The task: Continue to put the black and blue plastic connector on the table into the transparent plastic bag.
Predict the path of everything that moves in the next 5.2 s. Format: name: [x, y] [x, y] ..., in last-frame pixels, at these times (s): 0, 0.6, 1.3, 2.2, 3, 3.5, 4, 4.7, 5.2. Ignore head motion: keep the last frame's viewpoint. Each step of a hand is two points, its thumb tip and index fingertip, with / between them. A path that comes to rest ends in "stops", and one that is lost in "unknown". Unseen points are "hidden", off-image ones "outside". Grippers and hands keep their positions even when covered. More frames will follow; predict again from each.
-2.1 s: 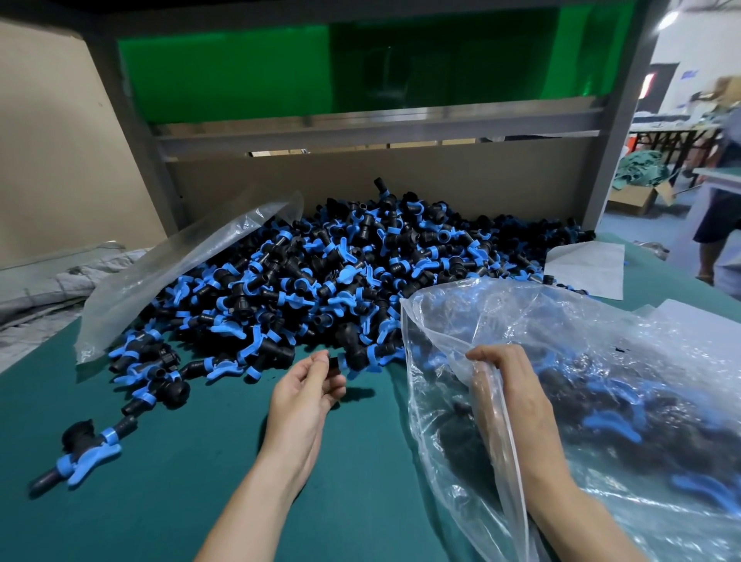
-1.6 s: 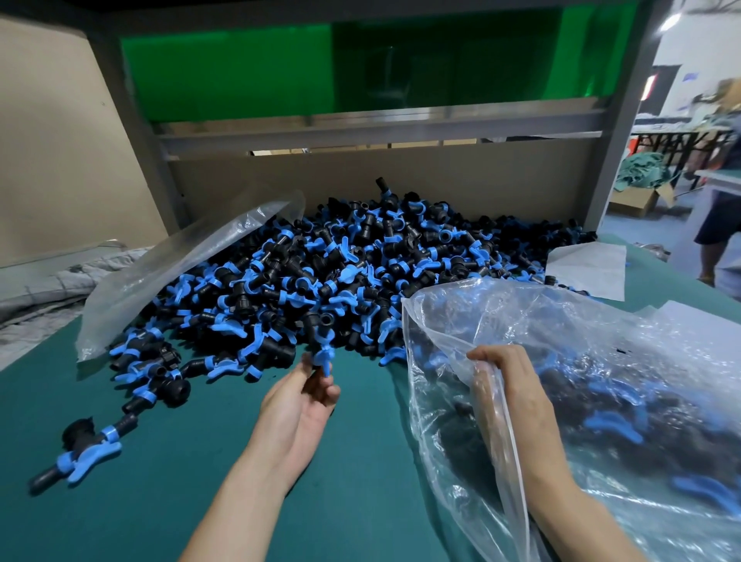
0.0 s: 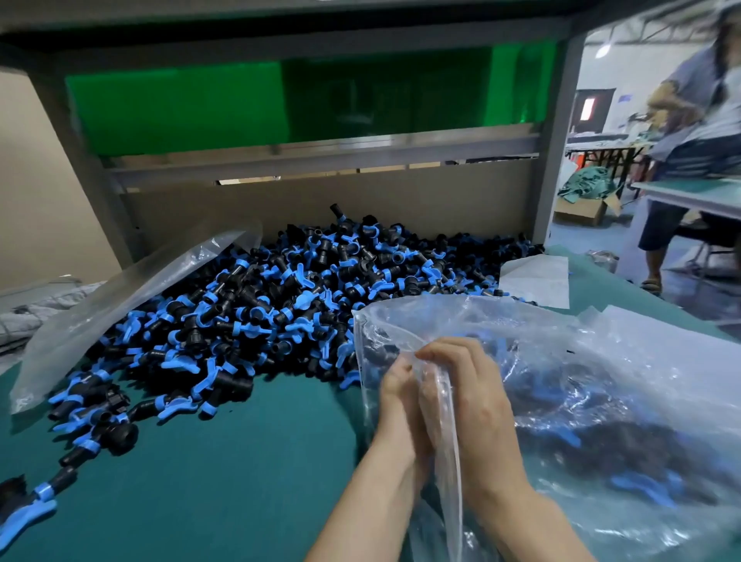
transparent plastic bag: [550, 417] [536, 412] [527, 412] [522, 408] [509, 407] [514, 413] [510, 413] [516, 417] [513, 424]
black and blue plastic connector: hidden hidden hidden [320, 348] [311, 414] [292, 393] [265, 369] [278, 386] [281, 384]
left hand: [399, 370]/[390, 357] [311, 387]/[334, 380] [328, 362]/[319, 335] [324, 361]/[317, 362] [312, 396]/[306, 395] [262, 377]/[270, 390] [267, 391]/[279, 385] [253, 389]/[262, 398] [254, 387]/[267, 396]
right hand: [419, 373]/[418, 349] [419, 397]/[407, 369] [419, 396]/[411, 377] [422, 388]/[414, 378] [417, 388]/[409, 379] [420, 389]/[411, 381] [420, 391]/[409, 381] stops

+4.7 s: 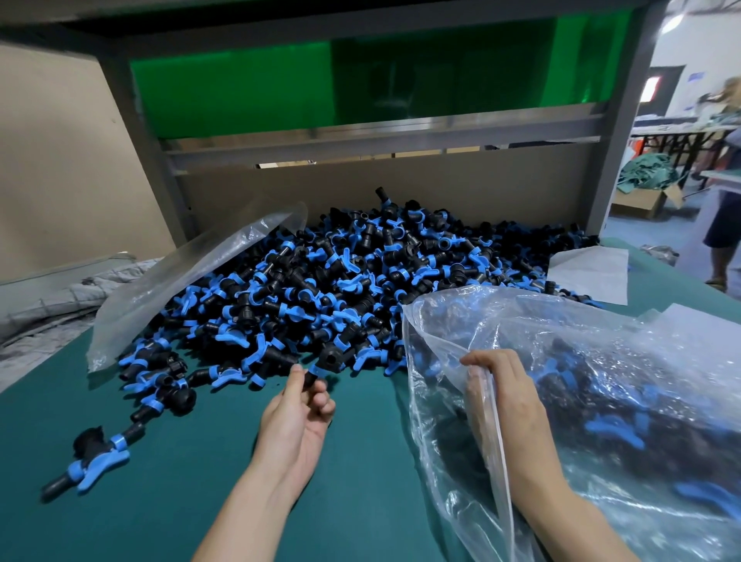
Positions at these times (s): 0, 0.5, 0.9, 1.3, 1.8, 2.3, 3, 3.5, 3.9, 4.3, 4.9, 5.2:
transparent plastic bag: [573, 413] [569, 419] [571, 420] [572, 420] [574, 420] [574, 420] [616, 425] [629, 425] [608, 427] [593, 422] [588, 414] [584, 414]
black and blue plastic connector: [324, 364] [327, 362] [327, 378] [324, 388] [344, 362] [370, 362] [456, 390] hidden hidden hidden hidden hidden
black and blue plastic connector: [368, 353] [368, 353] [368, 353] [368, 353] [368, 353] [368, 353] [368, 353] [368, 353] [368, 353] [368, 353] [341, 370] [337, 377]
left hand: [301, 365]/[310, 374] [303, 363]/[314, 372] [309, 369]/[327, 370] [313, 370]/[327, 373] [328, 380]/[331, 371] [335, 377]/[341, 363] [437, 396]/[442, 383] unknown
right hand: [470, 383]/[460, 366] [470, 384]/[461, 366] [471, 385]/[461, 365] [472, 386]/[461, 366] [473, 389]/[462, 365] [475, 389]/[463, 364] [463, 374]/[460, 349] [477, 372]/[477, 342] [471, 380]/[475, 349] [479, 391]/[468, 354] [471, 391]/[466, 359] [472, 390]/[463, 360]

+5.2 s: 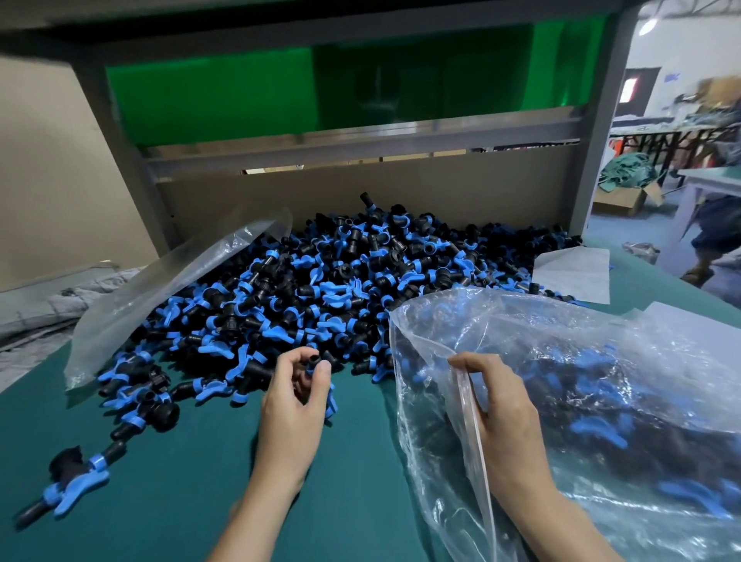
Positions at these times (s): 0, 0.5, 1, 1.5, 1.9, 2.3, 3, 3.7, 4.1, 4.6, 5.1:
transparent plastic bag: [567, 417] [562, 421] [560, 421] [562, 423] [563, 423] [561, 423] [563, 422] [563, 421] [576, 422] [605, 426] [576, 416]
black and blue plastic connector: [322, 387] [327, 400] [344, 391] [331, 375] [307, 376] [293, 378] [317, 389] [345, 372] [373, 376] hidden hidden
left hand: [323, 364]/[316, 357] [313, 406]/[312, 399] [318, 402]/[321, 393] [307, 394]/[308, 382] [286, 388]/[301, 377] [295, 397]/[299, 379] [310, 391]/[309, 383] [311, 394]/[315, 384] [344, 396]/[345, 382] [420, 416]/[427, 387] [335, 385]/[351, 377]
right hand: [459, 396]/[449, 366] [459, 398]/[450, 368] [461, 399]/[450, 367] [458, 400]/[451, 368] [460, 402]/[450, 367] [463, 405]/[451, 369] [461, 403]/[451, 368] [462, 403]/[452, 364] [459, 385]/[456, 352] [438, 339]/[427, 330] [445, 355]/[439, 336]

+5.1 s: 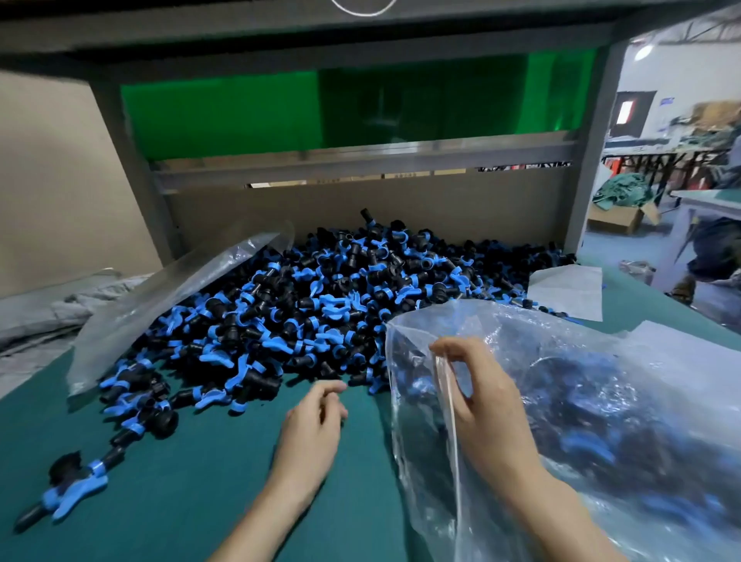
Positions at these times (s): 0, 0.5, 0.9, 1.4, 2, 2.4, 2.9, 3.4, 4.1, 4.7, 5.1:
transparent plastic bag: [562, 429] [560, 427] [561, 429] [559, 426] [552, 423] [550, 424] [549, 428] [546, 429] [546, 427] [546, 430] [567, 426]
black and blue plastic connector: [330, 345] [330, 345] [326, 358] [311, 346] [313, 348] [326, 350] [290, 349] [295, 358] [334, 357] [331, 355] [438, 368]
left hand: [332, 395]/[348, 388] [300, 355]/[288, 360] [306, 361]/[296, 362] [282, 352]/[286, 348] [283, 363]/[287, 352] [293, 356]/[300, 352] [268, 357]/[287, 365] [286, 358]/[295, 368] [326, 367]/[321, 357] [335, 363]/[330, 359] [419, 381]/[425, 375]
right hand: [438, 367]/[432, 349] [439, 395]/[440, 380] [445, 394]/[447, 385] [448, 392]/[449, 388] [444, 397]/[442, 389] [445, 398]/[446, 389] [445, 397]/[446, 390] [445, 392]/[446, 385] [446, 391]/[447, 387] [445, 390]/[445, 388] [435, 373]/[444, 356]

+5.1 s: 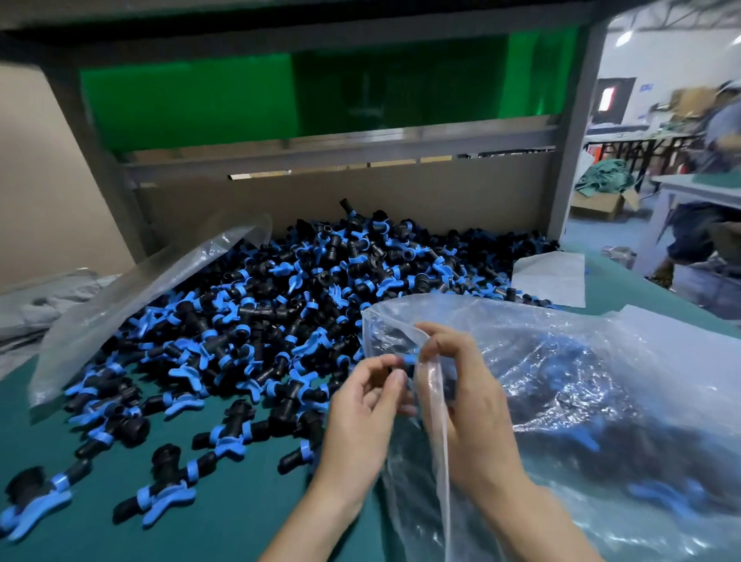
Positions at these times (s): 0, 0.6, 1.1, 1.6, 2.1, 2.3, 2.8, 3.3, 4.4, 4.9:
transparent plastic bag: [550, 419] [545, 420] [537, 428] [546, 426] [539, 425] [538, 426] [540, 425] [539, 427] [540, 426] [565, 434]
black and blue plastic connector: [310, 446] [310, 446] [317, 443] [346, 369] [355, 375] [358, 383] [350, 377] [337, 387] [295, 402] hidden
left hand: [400, 377]/[406, 370] [428, 370]/[443, 369] [301, 450]/[301, 439] [336, 396]/[338, 391] [336, 395]/[336, 383] [339, 395]/[337, 384] [333, 392]/[336, 381] [338, 405]/[343, 388] [313, 392]/[309, 373] [423, 390]/[435, 402]
right hand: [415, 368]/[423, 351] [425, 374]/[431, 352] [427, 392]/[425, 372] [429, 388]/[432, 376] [431, 387]/[433, 373] [432, 388]/[434, 373] [432, 388]/[433, 374] [433, 386]/[435, 372] [432, 386]/[433, 371] [421, 364]/[420, 349]

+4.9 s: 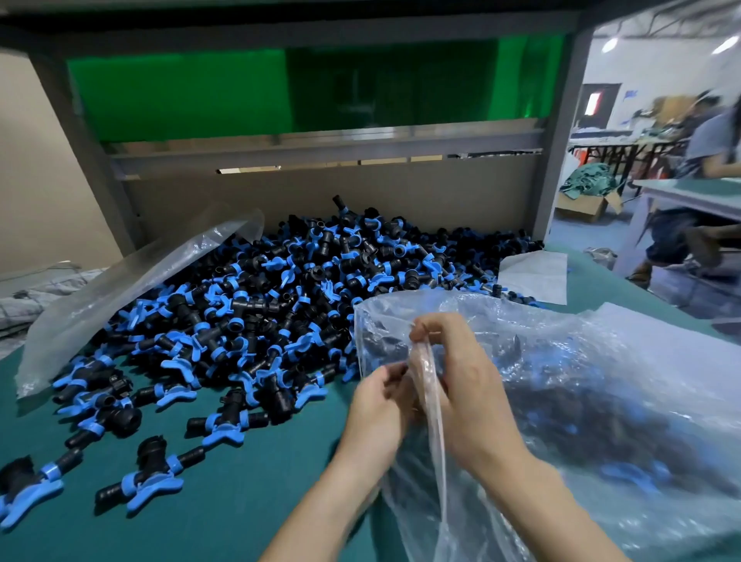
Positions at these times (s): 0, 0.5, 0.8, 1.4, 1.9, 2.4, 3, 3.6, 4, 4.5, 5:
transparent plastic bag: [544, 417] [570, 415] [539, 413] [524, 408] [521, 415] [519, 414] [516, 415] [513, 415] [515, 415] [513, 415] [527, 414]
black and blue plastic connector: [274, 393] [274, 393] [275, 380] [277, 355] [319, 371] [317, 375] [259, 386] [277, 360] [297, 374] [316, 372] [363, 379]
left hand: [413, 380]/[424, 391] [451, 354]/[470, 353] [305, 392]/[313, 380] [257, 360]/[257, 360] [291, 374]/[305, 374] [291, 378]/[309, 372] [284, 383]/[288, 380] [256, 365]/[269, 388] [307, 383]/[287, 382] [289, 371]/[299, 362] [334, 384]/[341, 378]
right hand: [412, 354]/[411, 339] [424, 331]/[424, 318] [422, 382]/[423, 362] [424, 391]/[423, 370] [425, 391]/[424, 369] [426, 391]/[426, 371] [427, 394]/[425, 370] [426, 382]/[426, 368] [428, 384]/[425, 368] [430, 386]/[424, 367] [425, 378]/[423, 360]

